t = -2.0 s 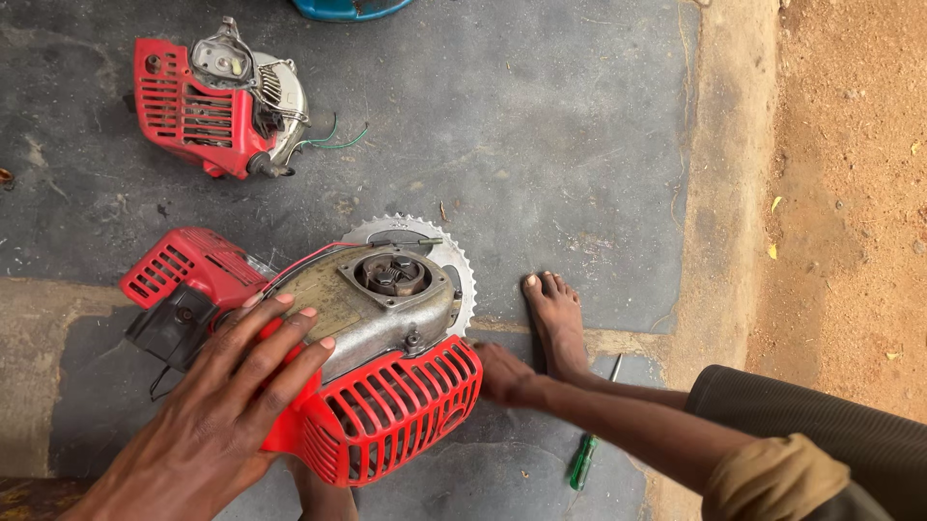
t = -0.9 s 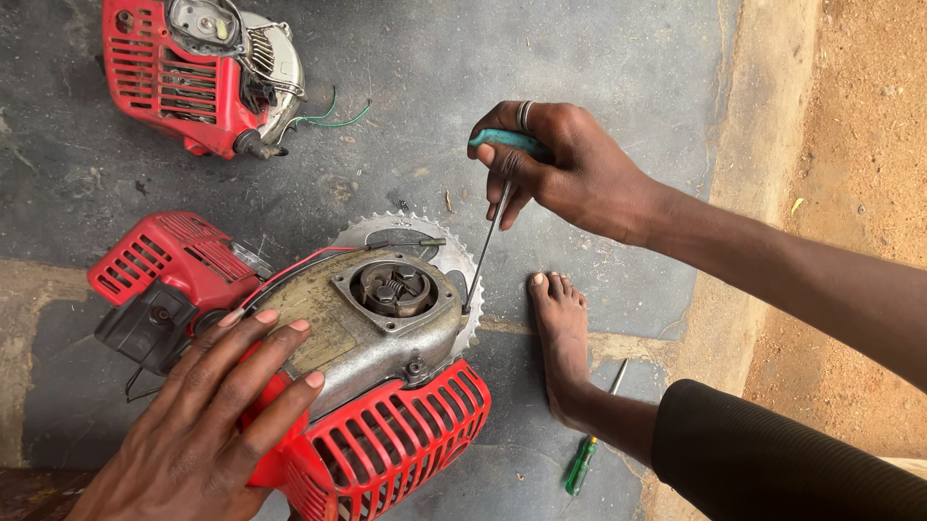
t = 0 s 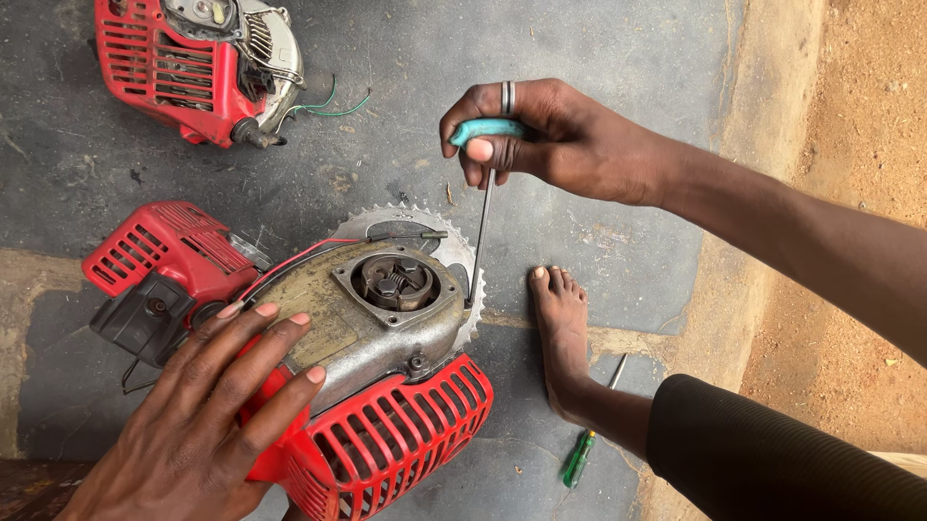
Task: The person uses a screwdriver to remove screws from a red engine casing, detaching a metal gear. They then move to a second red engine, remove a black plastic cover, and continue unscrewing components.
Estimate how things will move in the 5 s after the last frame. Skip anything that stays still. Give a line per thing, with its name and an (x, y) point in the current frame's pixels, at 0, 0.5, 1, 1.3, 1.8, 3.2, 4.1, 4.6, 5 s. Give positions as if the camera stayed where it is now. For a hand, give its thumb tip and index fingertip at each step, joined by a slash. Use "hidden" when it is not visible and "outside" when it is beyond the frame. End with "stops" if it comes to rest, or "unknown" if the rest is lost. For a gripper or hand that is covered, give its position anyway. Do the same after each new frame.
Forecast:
teal T-handle screwdriver: (490, 166) (492, 170) (526, 177) (531, 170) (556, 175) (540, 169) (528, 168) (512, 165) (518, 191)
left hand: (256, 449)/(314, 372) (263, 455)/(317, 371) (280, 448)/(319, 367) (280, 449)/(316, 368) (273, 443)/(322, 365) (269, 446)/(319, 371) (273, 453)/(323, 375) (286, 462)/(325, 378) (295, 452)/(335, 379)
right hand: (470, 160)/(444, 158) (470, 168)/(454, 162) (501, 142)/(503, 120) (541, 120)/(542, 145) (540, 173)/(515, 184) (573, 188)/(525, 141) (569, 153)/(510, 134) (513, 137)/(522, 146) (496, 164)/(561, 180)

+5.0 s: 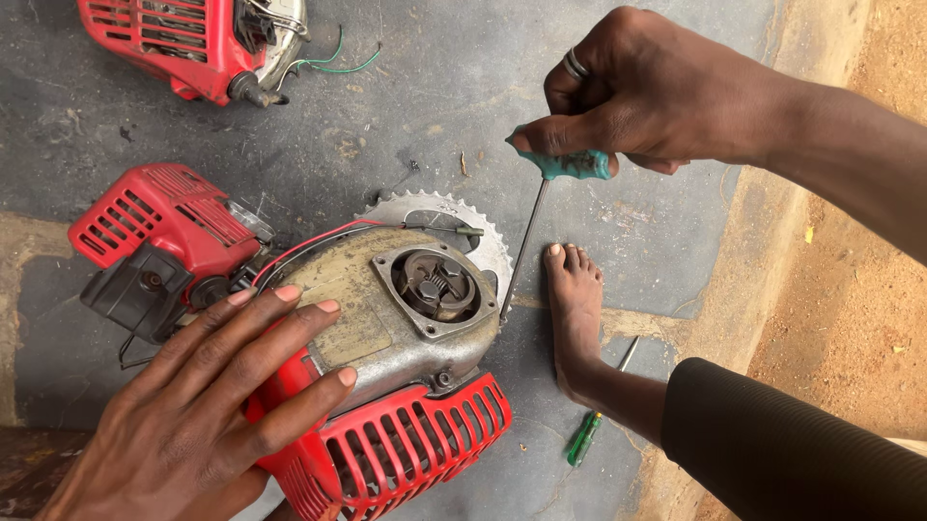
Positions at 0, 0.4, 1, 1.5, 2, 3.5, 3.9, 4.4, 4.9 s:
teal T-handle screwdriver: (550, 174) (604, 134) (539, 198) (515, 208) (520, 228) (503, 330) (520, 362) (528, 333) (549, 274)
red engine with metal clutch housing: (384, 362) (387, 360) (392, 357) (392, 359) (391, 363) (399, 375) (400, 387) (410, 378) (393, 390)
left hand: (303, 444)/(346, 374) (291, 435)/(340, 368) (266, 437)/(352, 366) (301, 438)/(354, 372) (312, 442)/(340, 357) (350, 475)/(361, 384) (332, 492)/(355, 400) (344, 446)/(371, 380) (341, 476)/(367, 407)
right hand: (527, 142)/(599, 163) (602, 103)/(598, 107) (551, 191)/(519, 176) (549, 206)/(496, 169) (498, 224)/(530, 217) (488, 191)/(462, 210) (515, 236)/(487, 264) (516, 195)/(500, 197) (496, 274)/(462, 298)

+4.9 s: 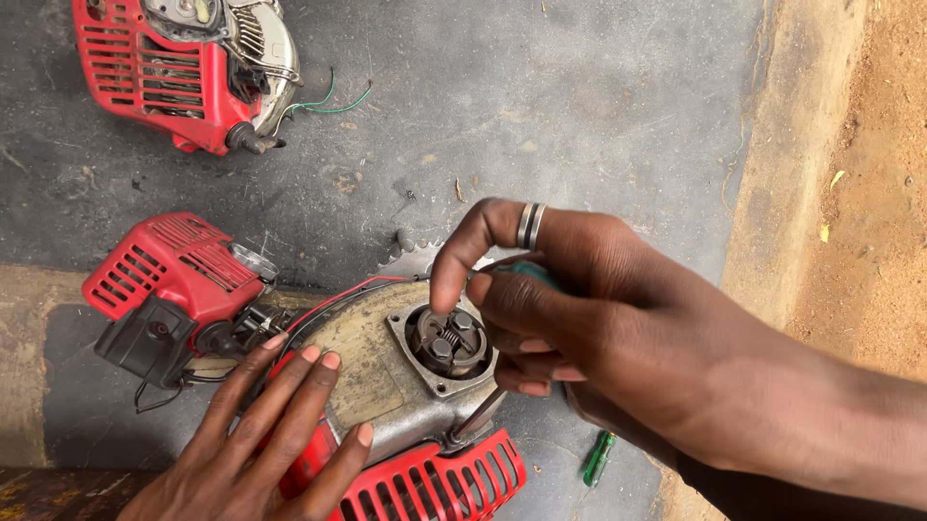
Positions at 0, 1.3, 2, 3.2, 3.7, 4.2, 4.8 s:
teal T-handle screwdriver: (529, 297) (570, 377) hidden (589, 234) (626, 238) (596, 238) (614, 174)
red engine with metal clutch housing: (391, 405) (373, 403) (384, 387) (430, 388) (437, 380) stops
left hand: (342, 492)/(364, 425) (252, 422)/(234, 356) (265, 441)/(255, 357) (470, 481)/(394, 306) (481, 474)/(455, 304) (474, 473)/(452, 303) (472, 472)/(452, 302)
right hand: (476, 299)/(445, 323) (447, 313)/(482, 333) (485, 260)/(471, 298) (538, 235)/(544, 253) (617, 116)/(622, 222) (634, 119)/(650, 222) (547, 182)/(572, 232)

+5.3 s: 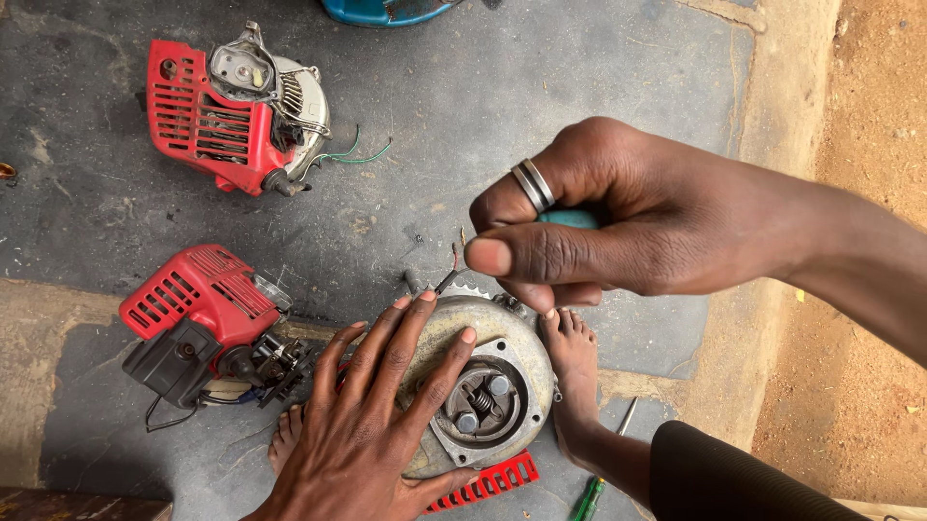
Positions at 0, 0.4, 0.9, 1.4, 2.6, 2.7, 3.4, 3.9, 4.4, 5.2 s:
teal T-handle screwdriver: (568, 224) (565, 269) (552, 301) (544, 355) (621, 364) (640, 353) (470, 290) (404, 311) (422, 308) (415, 359)
red engine with metal clutch housing: (437, 395) (436, 394) (438, 392) (433, 392) (461, 410) (463, 409) (459, 403) (455, 406) (461, 403) (448, 414)
left hand: (482, 483)/(466, 330) (482, 484)/(464, 332) (480, 474)/(460, 331) (462, 477)/(448, 346) (388, 348)/(404, 306) (383, 342)/(399, 301) (449, 368)/(419, 300) (448, 371)/(421, 301) (444, 377)/(425, 326) (442, 378)/(411, 320)
right hand: (494, 262)/(552, 312) (495, 330)/(565, 355) (483, 367)/(558, 375) (459, 391)/(554, 388) (575, 462)/(661, 439) (608, 450)/(690, 432) (428, 220)/(499, 302) (403, 268)/(481, 326) (357, 392)/(435, 393) (387, 418)/(371, 480)

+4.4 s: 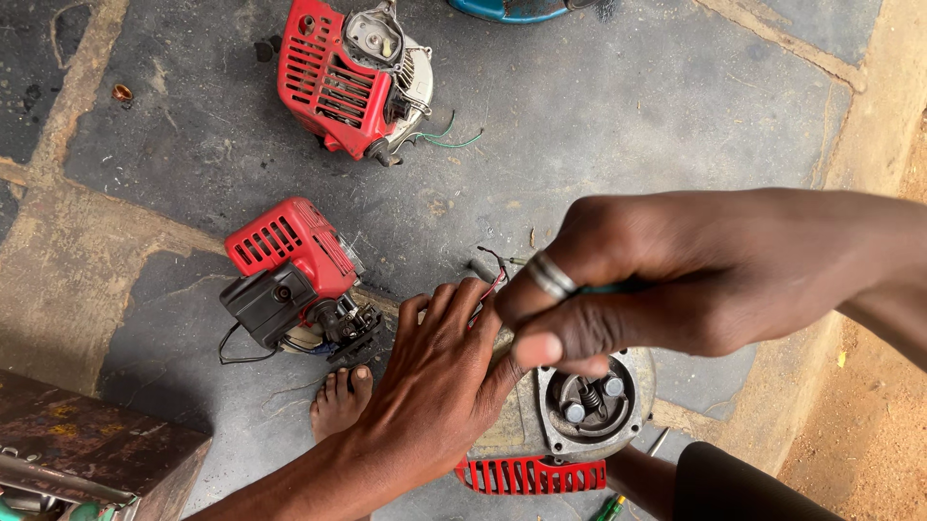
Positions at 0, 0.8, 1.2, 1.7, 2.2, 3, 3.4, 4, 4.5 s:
teal T-handle screwdriver: (601, 289) (587, 337) (586, 336) (571, 339) (578, 240) (692, 280) hidden hidden hidden
red engine with metal clutch housing: (536, 394) (507, 404) (506, 403) (526, 419) (527, 393) (519, 364) (517, 370) (511, 368) (532, 372)
left hand: (525, 365)/(507, 312) (517, 366)/(494, 304) (517, 359)/(489, 305) (507, 377)/(502, 315) (573, 472)/(566, 349) (545, 444)/(549, 376) (535, 436)/(545, 370) (591, 425)/(519, 378) (563, 400)/(490, 370)
right hand: (538, 356)/(584, 374) (539, 388)/(533, 442) (527, 356)/(527, 408) (522, 420)/(484, 431) (517, 273)/(485, 304) (562, 326)/(555, 294) (553, 327)/(555, 322) (546, 319)/(560, 326) (543, 324)/(565, 328)

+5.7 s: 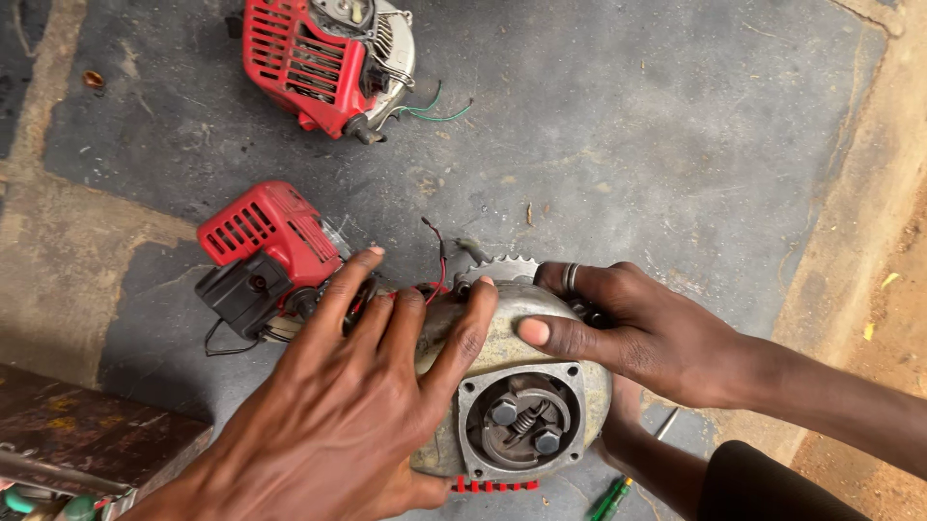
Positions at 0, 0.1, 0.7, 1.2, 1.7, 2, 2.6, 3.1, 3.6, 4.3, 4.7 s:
teal T-handle screwdriver: hidden (591, 306) (686, 191) (726, 232) (720, 245) (720, 243) (717, 250) (708, 254) (703, 259) hidden hidden
red engine with metal clutch housing: (478, 376) (452, 367) outside (40, 341) (59, 354) (42, 357) (7, 370) stops
red engine with black plastic cover: (272, 260) (272, 260) (272, 260) (272, 260) (272, 260) (272, 260) (272, 260) (269, 280) (269, 274) (289, 342) (556, 395)
left hand: (460, 495)/(474, 278) (424, 466)/(455, 279) (40, 340)/outside (68, 410)/(43, 263) (152, 396)/(114, 270) (133, 385)/(114, 269) (231, 327)/(317, 259) (237, 334)/(317, 268) (239, 311)/(327, 257) (321, 429)/(287, 218) (560, 426)/(579, 342)
right hand: (532, 326)/(541, 284) (530, 329)/(521, 287) (618, 193)/(654, 134) (633, 280)/(622, 249) (630, 286)/(621, 259) (629, 286)/(623, 263) (623, 291)/(617, 270) (620, 298)/(613, 279) (617, 301)/(610, 283) (631, 292)/(627, 278) (638, 290)/(631, 281)

